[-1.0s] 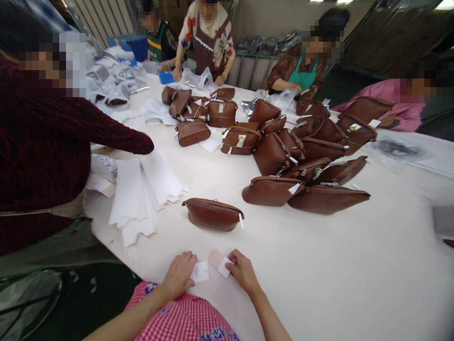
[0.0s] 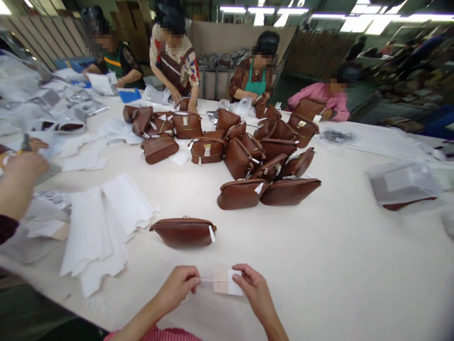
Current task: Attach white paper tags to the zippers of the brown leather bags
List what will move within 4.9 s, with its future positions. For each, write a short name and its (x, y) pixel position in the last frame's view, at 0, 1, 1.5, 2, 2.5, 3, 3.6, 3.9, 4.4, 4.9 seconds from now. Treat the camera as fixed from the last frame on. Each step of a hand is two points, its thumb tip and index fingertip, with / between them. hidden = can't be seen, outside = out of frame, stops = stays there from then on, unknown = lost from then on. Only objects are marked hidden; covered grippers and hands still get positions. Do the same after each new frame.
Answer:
white and pink paper tag: (227, 281) hidden hidden hidden (225, 267) (239, 252) hidden hidden hidden hidden

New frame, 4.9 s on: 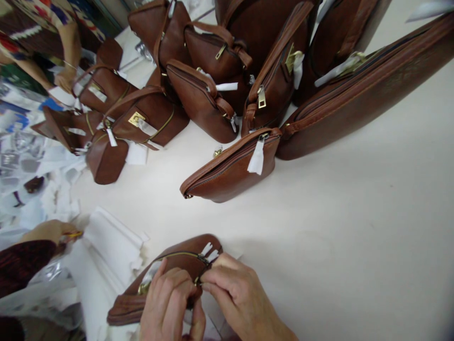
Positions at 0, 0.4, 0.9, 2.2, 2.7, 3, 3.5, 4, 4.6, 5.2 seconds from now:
brown leather bag: (167, 278) (167, 279) (166, 280) (167, 280) (165, 279) (161, 285) (160, 284) (156, 284) (162, 284) (161, 286)
white and pink paper tag: hidden hidden (219, 257) (213, 315) (203, 322) (198, 327) outside hidden hidden hidden
left hand: (190, 296)/(198, 294) (187, 300)/(199, 298) (187, 300)/(200, 299) (191, 310)/(197, 301) (178, 295)/(198, 293) (179, 312)/(184, 300) (171, 337)/(180, 300) (167, 309)/(177, 320) (179, 324)/(186, 337) (151, 334)/(164, 333)
right hand: (207, 279)/(200, 297) (206, 297)/(203, 301) (213, 282)/(209, 295) (206, 297)/(209, 294) (201, 296)/(204, 286) (202, 273)/(198, 284) (188, 294)/(186, 308) (183, 308)/(193, 313) (191, 335)/(201, 327) (189, 312)/(193, 323)

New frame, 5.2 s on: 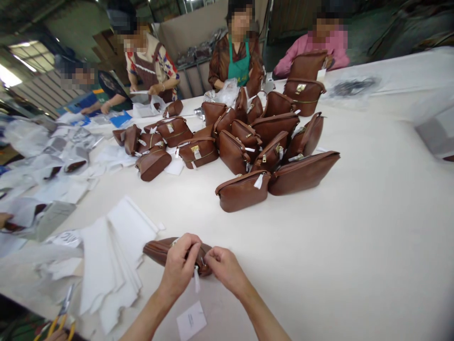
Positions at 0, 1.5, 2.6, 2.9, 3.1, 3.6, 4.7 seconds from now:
left hand: (197, 244)/(200, 250) (212, 275)/(214, 286) (210, 277)/(216, 290) (212, 278)/(220, 286) (212, 276)/(219, 278) (213, 276)/(216, 274) (210, 271)/(215, 274)
right hand: (206, 258)/(207, 266) (224, 260)/(218, 259) (223, 272)/(224, 277) (222, 274)/(223, 278) (223, 271)/(223, 277) (219, 273)/(219, 280) (219, 271)/(219, 283)

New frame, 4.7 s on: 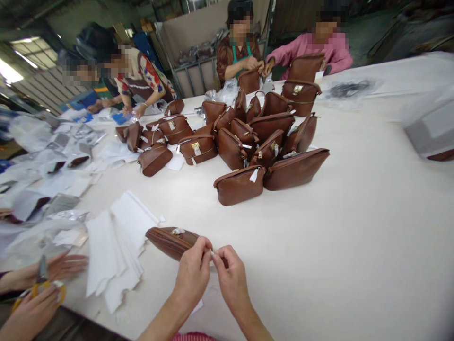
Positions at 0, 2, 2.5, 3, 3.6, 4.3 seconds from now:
brown leather bag: (177, 243) (136, 180) stops
brown leather bag: (198, 149) (198, 149) (197, 158) (201, 215) stops
white paper tag: (196, 305) (196, 305) (196, 305) (196, 305) (196, 305) (188, 320)
left hand: (207, 252)/(211, 255) (135, 172)/(139, 158) (176, 161)/(181, 160) (168, 221)/(173, 217) (179, 309)/(185, 290) (185, 325)/(181, 318)

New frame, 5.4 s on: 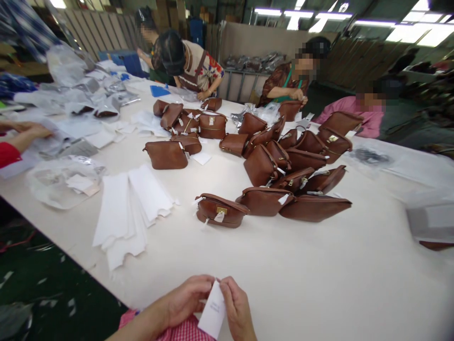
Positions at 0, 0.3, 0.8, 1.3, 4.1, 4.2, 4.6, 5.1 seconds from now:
brown leather bag: (222, 211) (222, 211) (222, 211) (222, 211) (212, 210) (207, 210) (207, 210) (202, 217)
white paper tag: (214, 310) (225, 304) (232, 289) (232, 274) hidden (234, 267) hidden hidden
left hand: (213, 290)/(220, 289) (213, 249)/(212, 257) (227, 257)/(226, 265) (236, 266)/(230, 272) (202, 217)/(201, 215) (206, 224)/(201, 223) (203, 209)/(201, 210) (207, 216)/(211, 221)
right hand: (221, 281)/(218, 297) (229, 279)/(231, 296) (232, 267)/(235, 282) (239, 251)/(235, 256) unknown

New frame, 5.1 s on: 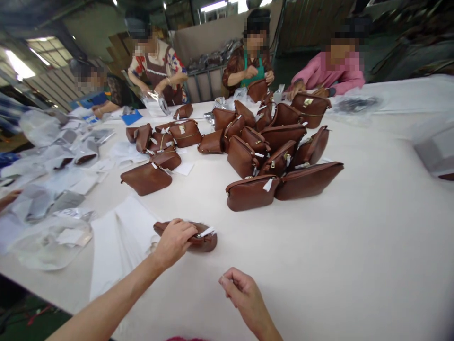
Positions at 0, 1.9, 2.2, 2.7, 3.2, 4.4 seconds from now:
brown leather bag: (188, 237) (191, 234) (201, 227) (210, 223) (207, 234) (183, 259)
white paper tag: hidden (223, 266) (216, 265) (228, 260) (235, 260) hidden
left hand: (190, 235)/(196, 238) (172, 277)/(170, 242) (184, 255)/(206, 232) (228, 232)/(240, 216) (220, 230)/(227, 216) (189, 272)/(209, 269)
right hand: (221, 277)/(225, 290) (220, 267)/(225, 284) (214, 262)/(220, 275) (226, 262)/(230, 276) (237, 261)/(240, 275) (223, 281)/(220, 291)

